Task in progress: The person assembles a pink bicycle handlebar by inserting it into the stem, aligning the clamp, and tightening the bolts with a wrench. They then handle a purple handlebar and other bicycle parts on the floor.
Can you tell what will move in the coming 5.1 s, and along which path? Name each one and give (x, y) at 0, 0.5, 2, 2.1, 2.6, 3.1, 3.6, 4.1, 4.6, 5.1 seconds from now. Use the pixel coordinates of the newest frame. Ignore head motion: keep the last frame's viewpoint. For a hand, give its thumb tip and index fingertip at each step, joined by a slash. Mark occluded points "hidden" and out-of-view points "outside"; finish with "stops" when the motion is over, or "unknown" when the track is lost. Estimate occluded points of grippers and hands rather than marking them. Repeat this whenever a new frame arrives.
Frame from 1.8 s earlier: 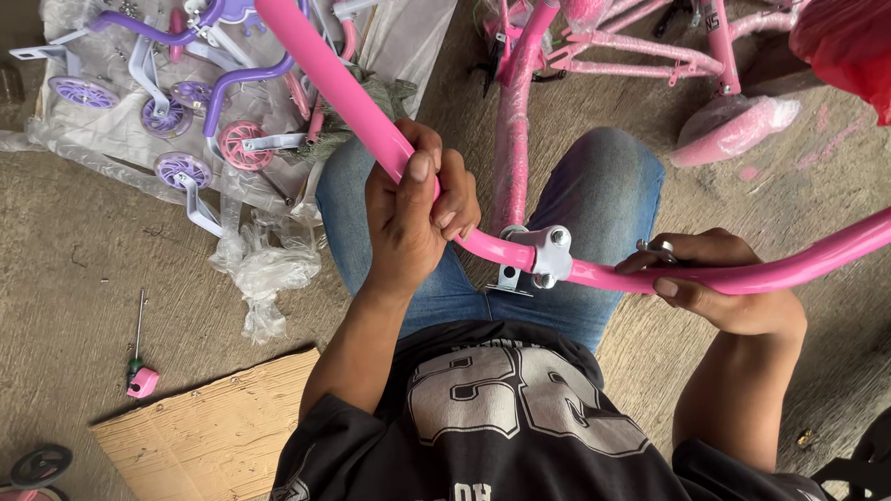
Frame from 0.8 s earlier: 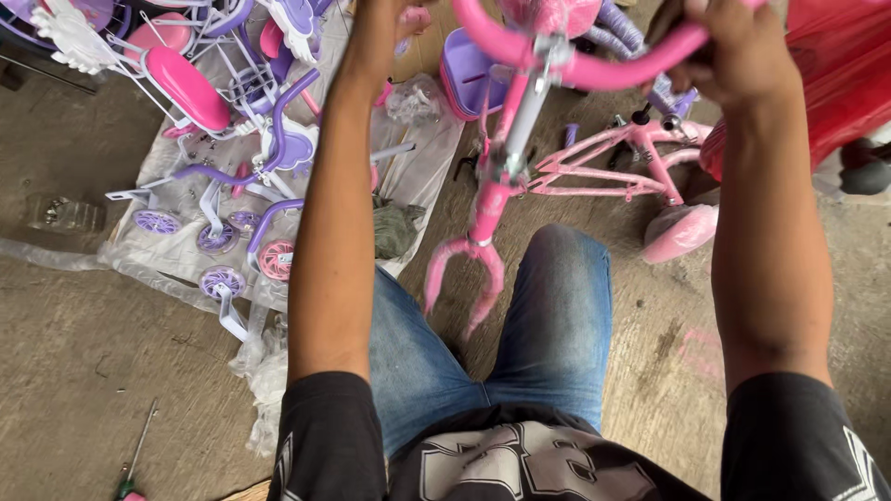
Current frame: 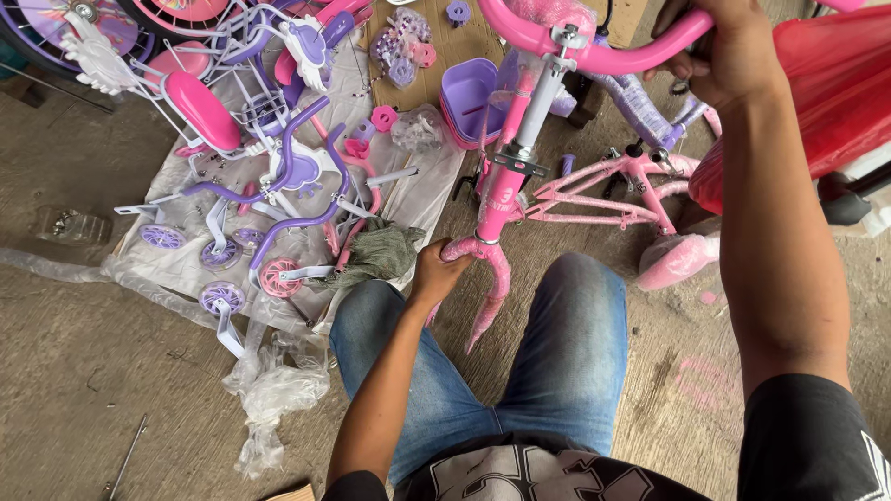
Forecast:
pink bicycle frame with handlebar and saddle: (507, 160) (472, 129) (306, 76) (314, 121) (281, 159) (200, 189) (67, 230) outside outside outside
metal wrench: hidden outside outside outside (360, 21) (349, 109) (343, 168) outside outside outside
left hand: (481, 246)/(472, 246) (432, 252)/(425, 250) (201, 367)/(170, 381) (198, 371)/(173, 369) (245, 418)/(231, 396) (107, 167)/(165, 190) (36, 243)/(66, 250) outside outside outside
right hand: outside/(661, 29) outside outside outside (330, 64)/(325, 124) (349, 271)/(345, 294) (343, 216)/(354, 240) (82, 343)/(116, 363) outside outside

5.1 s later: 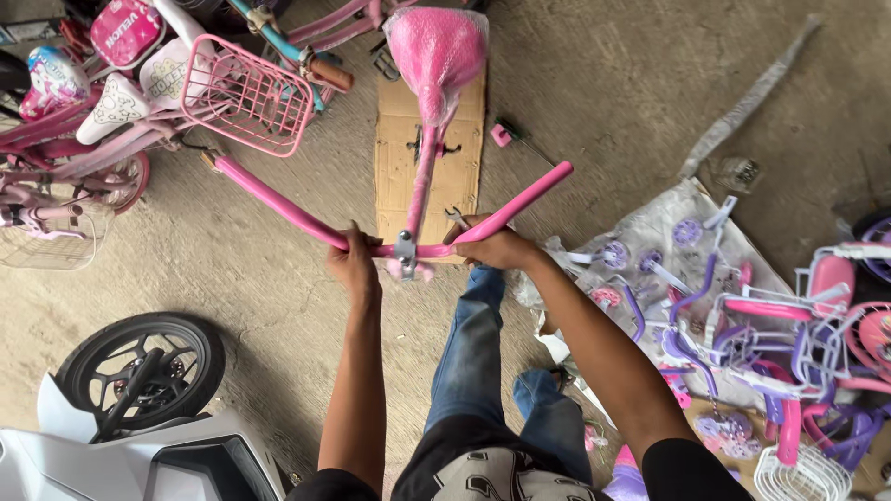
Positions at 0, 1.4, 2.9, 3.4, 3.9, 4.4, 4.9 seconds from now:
pink bicycle frame with handlebar and saddle: (420, 195) (439, 181) (445, 170) (456, 158) (508, 174) (583, 311) (659, 420)
metal wrench: (458, 220) (464, 256) (476, 215) (464, 197) (521, 180) hidden hidden
left hand: (348, 200)/(357, 217) (387, 217)/(376, 212) (393, 219)/(385, 205) (447, 205)/(440, 190) (462, 210)/(457, 212) (501, 308)/(508, 310) (642, 471)/(642, 467)
right hand: (427, 245)/(423, 237) (431, 253)/(427, 244) (455, 208)/(450, 213) (442, 192)/(444, 205) (513, 188)/(497, 202) (610, 379)/(609, 355) (566, 400)/(604, 389)

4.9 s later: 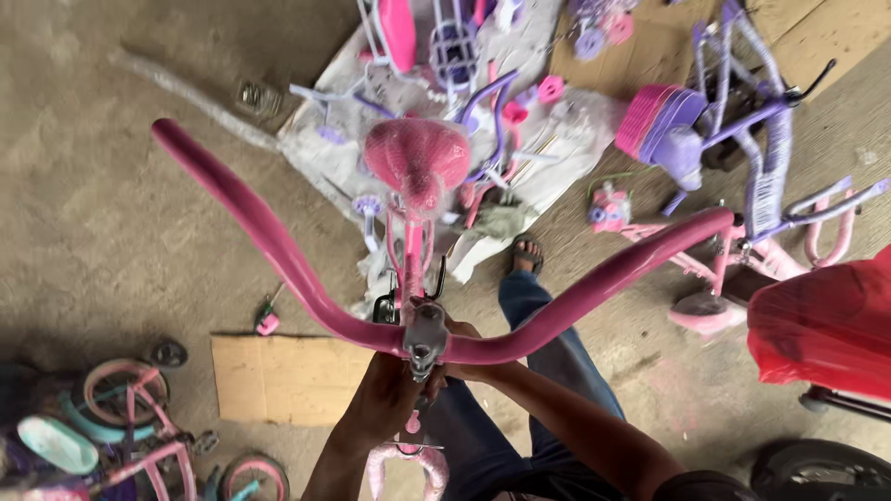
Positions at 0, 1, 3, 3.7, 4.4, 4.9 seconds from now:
pink bicycle frame with handlebar and saddle: (414, 285) (588, 200) outside outside stops
metal wrench: hidden hidden outside (568, 59) (511, 162) (482, 171)
left hand: (423, 367)/(432, 351) (462, 256)/(439, 229) outside (463, 10)/(463, 40) (452, 174)/(441, 179) (416, 284)/(415, 289)
right hand: (422, 366)/(414, 314) (629, 146)/(604, 154) outside (586, 90)/(582, 89) (478, 144)/(493, 138) (468, 141)/(478, 143)

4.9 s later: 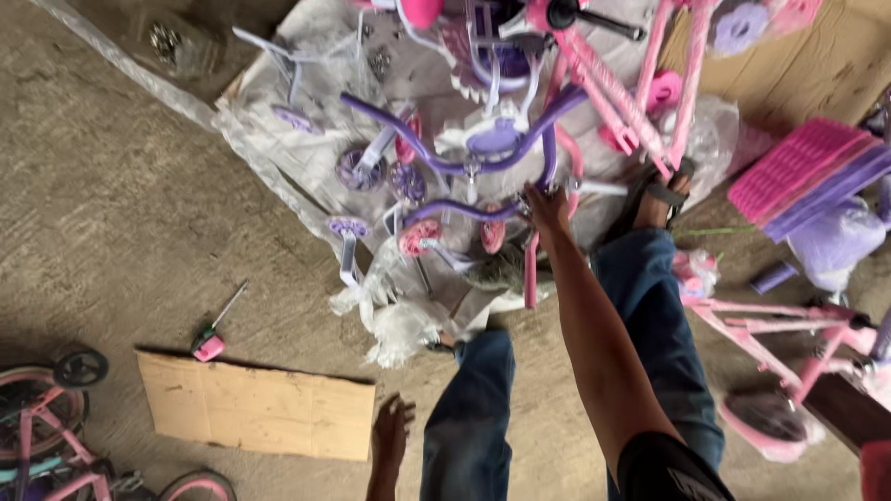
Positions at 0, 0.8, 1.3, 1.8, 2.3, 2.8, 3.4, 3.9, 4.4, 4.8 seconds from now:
metal wrench: (529, 212) (591, 427) (717, 449) (752, 431) (714, 452) (803, 438) (871, 313) hidden hidden hidden
purple handlebar with stem: (512, 210) (541, 385) (601, 368) (606, 334) (456, 258) (479, 229) (456, 225) stops
purple bicycle frame with saddle: (877, 209) (877, 209) (877, 209) (877, 209) (877, 209) (877, 209) (877, 209) (830, 255) (844, 245) (886, 252)
left hand: (407, 373)/(405, 365) (528, 416)/(527, 384) (649, 400)/(612, 379) (637, 359)/(634, 338) (511, 333)/(482, 271) (604, 313)/(581, 267) (868, 267)/outside (847, 255)/outside (869, 247)/outside (882, 264)/outside
right hand: (516, 162)/(530, 164) (565, 344)/(548, 350) (691, 351)/(663, 356) (759, 333)/(719, 321) (722, 390)/(692, 378) (815, 369)/(785, 373) (860, 309)/outside (828, 301)/outside (828, 306)/outside (875, 341)/outside

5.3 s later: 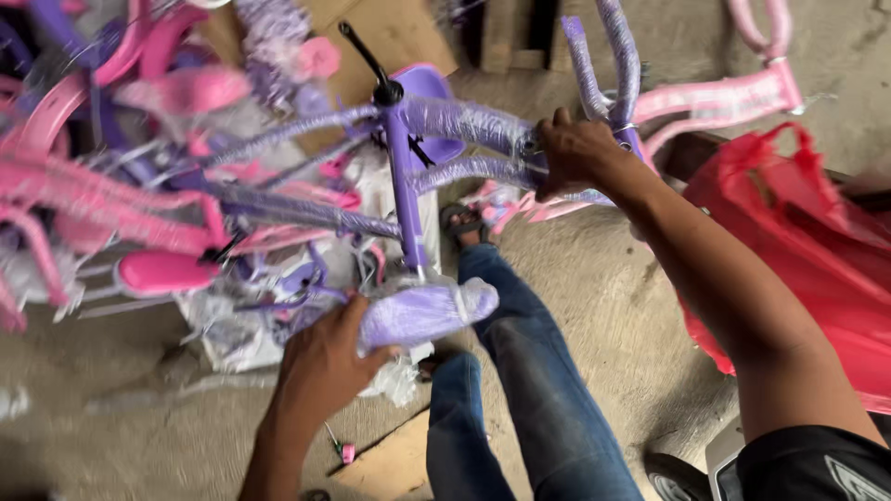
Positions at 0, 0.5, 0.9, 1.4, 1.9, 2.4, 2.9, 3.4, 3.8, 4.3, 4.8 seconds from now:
pink bicycle frame with handlebar and saddle: (132, 216) (132, 216) (132, 216) (132, 216) (132, 216) (132, 216) (132, 216) (132, 216) (132, 216) (132, 216) (205, 219)
purple bicycle frame with saddle: (445, 146) (413, 351) (381, 425) (385, 436) (415, 404) (430, 372) (430, 367) (440, 362) (464, 352) stops
left hand: (394, 350)/(368, 301) outside/(387, 484) outside outside outside/(418, 497) (428, 475)/(429, 469) (427, 471)/(427, 473) (426, 477)/(427, 481) (372, 461)/(371, 462) (278, 353)/(278, 350) (155, 229)/(180, 232)
right hand: (541, 206)/(549, 134) (525, 318)/(507, 264) (433, 405)/(424, 362) (392, 457)/(379, 418) (407, 447)/(393, 411) (419, 432)/(396, 393) (406, 448)/(377, 421) (382, 443)/(362, 417) (342, 404)/(346, 383) (310, 248)/(324, 243) (165, 58)/(226, 82)

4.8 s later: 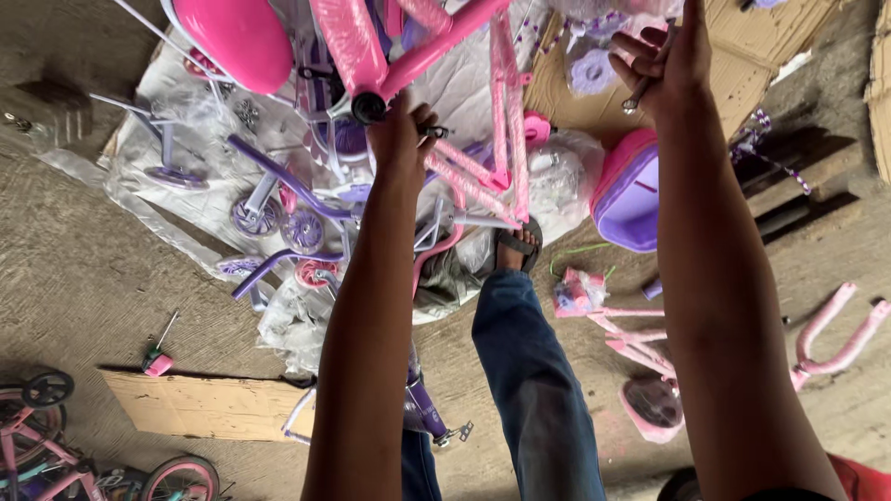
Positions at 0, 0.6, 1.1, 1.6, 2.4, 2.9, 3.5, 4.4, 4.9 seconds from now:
pink bicycle frame with handlebar and saddle: (390, 56) (377, 41) (333, 91) (185, 92) (567, 474) (744, 402) (819, 402) (869, 255) (809, 229)
metal wrench: (645, 81) (664, 75) (604, 206) (580, 293) (531, 474) hidden hidden (848, 323) (775, 292)
left hand: (397, 32)/(403, 64) (337, 76)/(376, 116) (329, 219)/(357, 236) outside unknown
right hand: outside outside (657, 76)/(597, 114) (497, 237)/(452, 269) (645, 451)/(607, 394) outside/(759, 469) outside outside (877, 260)/(843, 264)

